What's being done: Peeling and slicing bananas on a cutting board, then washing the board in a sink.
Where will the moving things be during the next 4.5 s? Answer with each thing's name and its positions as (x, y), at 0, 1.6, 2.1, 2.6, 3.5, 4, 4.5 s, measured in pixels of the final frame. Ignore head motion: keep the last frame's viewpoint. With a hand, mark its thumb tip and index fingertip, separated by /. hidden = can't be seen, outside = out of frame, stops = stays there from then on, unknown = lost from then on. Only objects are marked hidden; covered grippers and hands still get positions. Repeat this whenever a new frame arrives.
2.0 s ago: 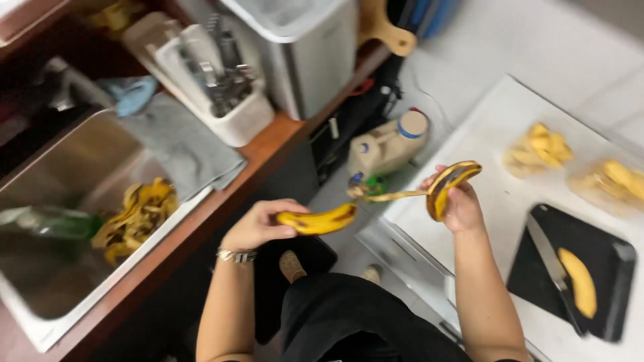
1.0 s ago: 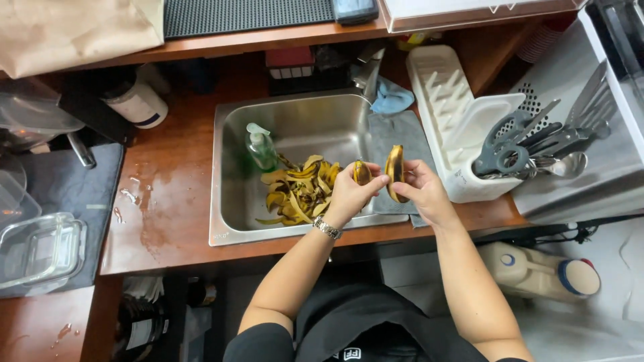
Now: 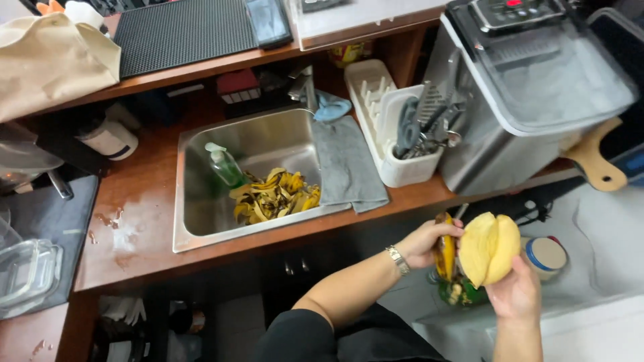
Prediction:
banana with dark-streaked skin: (501, 249) outside outside hidden hidden hidden hidden
curved yellow banana: (445, 246) (566, 312) (377, 219) (266, 165) (339, 178) (352, 208) (335, 210)
wide banana peel: (477, 248) (538, 319) (385, 246) (287, 199) stops
left hand: (465, 234)/(462, 230) (577, 338)/(578, 311) unknown
right hand: (515, 256)/(500, 230) outside outside (556, 301)/(581, 287) (338, 186)/(365, 168) (356, 210)/(356, 196) (338, 192)/(331, 191)

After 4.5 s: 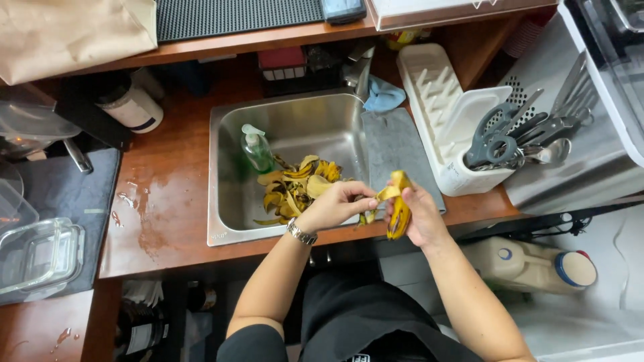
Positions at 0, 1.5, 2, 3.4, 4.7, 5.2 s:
curved yellow banana: (399, 206) (419, 221) (587, 281) outside outside outside
narrow banana peel: hidden hidden (493, 237) outside outside (526, 276)
left hand: (379, 205)/(382, 201) (409, 193)/(415, 194) (473, 225)/(486, 233) outside outside (510, 266)/(509, 251)
right hand: (402, 187)/(390, 184) (433, 211)/(432, 197) (609, 299)/(629, 287) outside outside outside

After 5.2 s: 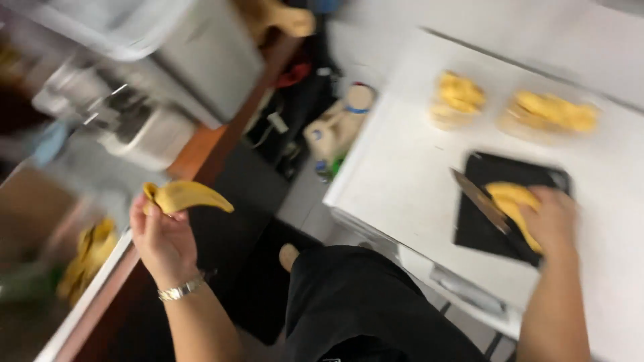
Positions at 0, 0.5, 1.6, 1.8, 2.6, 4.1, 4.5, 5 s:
curved yellow banana: (515, 195) hidden hidden hidden hidden (551, 218) stops
kitchen knife with black handle: (490, 212) (490, 212) (490, 212) (490, 212) (490, 212) (490, 212) (498, 227) (535, 280)
narrow banana peel: (187, 196) outside hidden hidden hidden hidden hidden hidden
left hand: (156, 206)/(144, 198) outside (72, 192)/(80, 190) (89, 192)/(94, 193) (70, 198)/(68, 201) (179, 215)/(170, 206) (487, 243)/(494, 230) (520, 225)/(523, 205)
right hand: (521, 202)/(531, 187) (310, 153)/(310, 144) (14, 213)/(9, 209) (15, 199)/(38, 200) outside (448, 228)/(462, 212) (515, 265)/(520, 247) (561, 326)/(561, 308)

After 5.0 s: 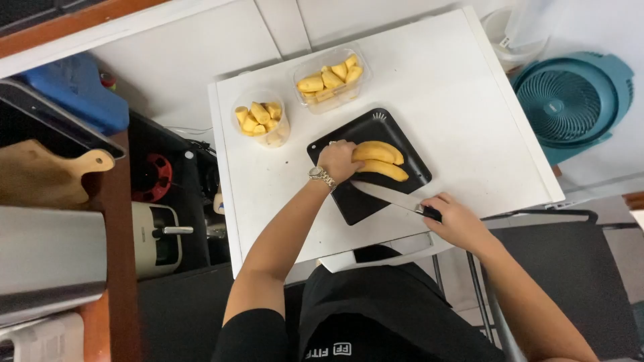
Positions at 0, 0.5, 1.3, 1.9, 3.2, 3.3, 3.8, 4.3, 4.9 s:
banana with dark-streaked skin: (372, 154) (343, 187) (365, 181) (370, 180) hidden hidden hidden hidden hidden
long peeled banana: (383, 168) (383, 168) (383, 168) (383, 168) (383, 168) (383, 168) (383, 168) (385, 163) (372, 175)
kitchen knife with black handle: (394, 199) (407, 188) (381, 201) (398, 181) (410, 156) (406, 156) (412, 154) (427, 186) (396, 185)
left hand: (363, 165)/(356, 149) (344, 198)/(331, 197) (358, 199)/(348, 190) (374, 194)/(356, 168) (258, 79)/(244, 68) (274, 89)/(262, 71) (280, 105)/(271, 80) (375, 168)/(375, 155) (362, 214)/(343, 194)
right hand: (427, 220)/(422, 204) (431, 205)/(432, 193) (417, 231)/(399, 210) (433, 215)/(420, 189) (435, 200)/(430, 176) (432, 199)/(426, 175) (438, 200)/(433, 175) (445, 220)/(438, 196) (430, 223)/(415, 201)

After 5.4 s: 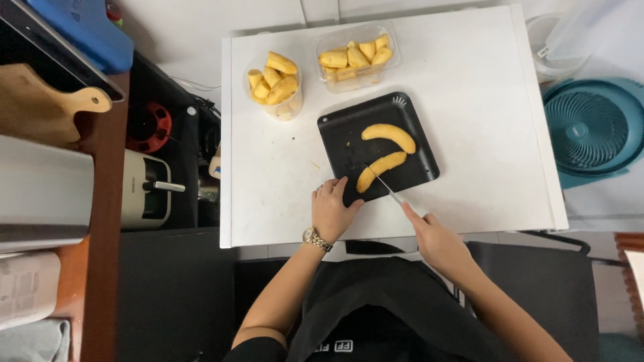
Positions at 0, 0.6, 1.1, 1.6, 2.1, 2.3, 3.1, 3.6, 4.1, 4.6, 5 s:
curved yellow banana: (390, 133) (390, 133) (390, 133) (390, 133) (390, 133) (390, 133) (382, 152) (385, 148) (381, 151) (376, 33) hidden
long peeled banana: (379, 168) (393, 161) (369, 114) hidden hidden hidden hidden hidden hidden hidden hidden
kitchen knife with black handle: (391, 192) (421, 195) (424, 177) (451, 173) (449, 157) (457, 162) (408, 174) (418, 166) (414, 169) (408, 152) (418, 139)
left hand: (361, 202)/(346, 178) (395, 170)/(385, 159) (375, 123)/(362, 110) (346, 4)/(346, 24) (323, 13)/(304, 6) (393, 123)/(395, 110) (373, 179)/(362, 161) (388, 171)/(375, 146) (382, 160)/(373, 145) (375, 44)/(364, 18) (364, 37)/(357, 19)
right hand: (419, 228)/(403, 202) (444, 226)/(443, 202) (443, 216)/(443, 191) (450, 219)/(454, 193) (451, 213)/(451, 186) (456, 220)/(458, 191) (424, 215)/(416, 193) (435, 209)/(428, 182) (429, 201)/(428, 175) (409, 188)/(408, 167) (410, 185)/(412, 164)

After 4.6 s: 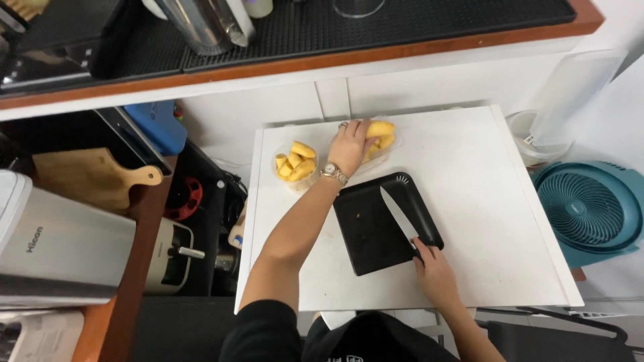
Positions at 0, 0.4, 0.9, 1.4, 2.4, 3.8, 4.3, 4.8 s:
kitchen knife with black handle: (404, 223) (413, 213) (400, 220) (368, 233) hidden (233, 275) (390, 216) (410, 202)
black cutting board: (387, 223) (387, 223) (387, 223) (387, 223) (387, 223) (387, 223) (387, 223) (379, 212)
left hand: (377, 137)/(368, 119) (369, 132)/(363, 119) (375, 167)/(375, 145) (300, 271)/(290, 255) outside outside unknown
right hand: (416, 259)/(413, 239) (416, 255)/(416, 236) (413, 258)/(412, 239) (405, 255)/(405, 235) outside/(94, 355) outside (414, 238)/(420, 228) (427, 226)/(436, 230)

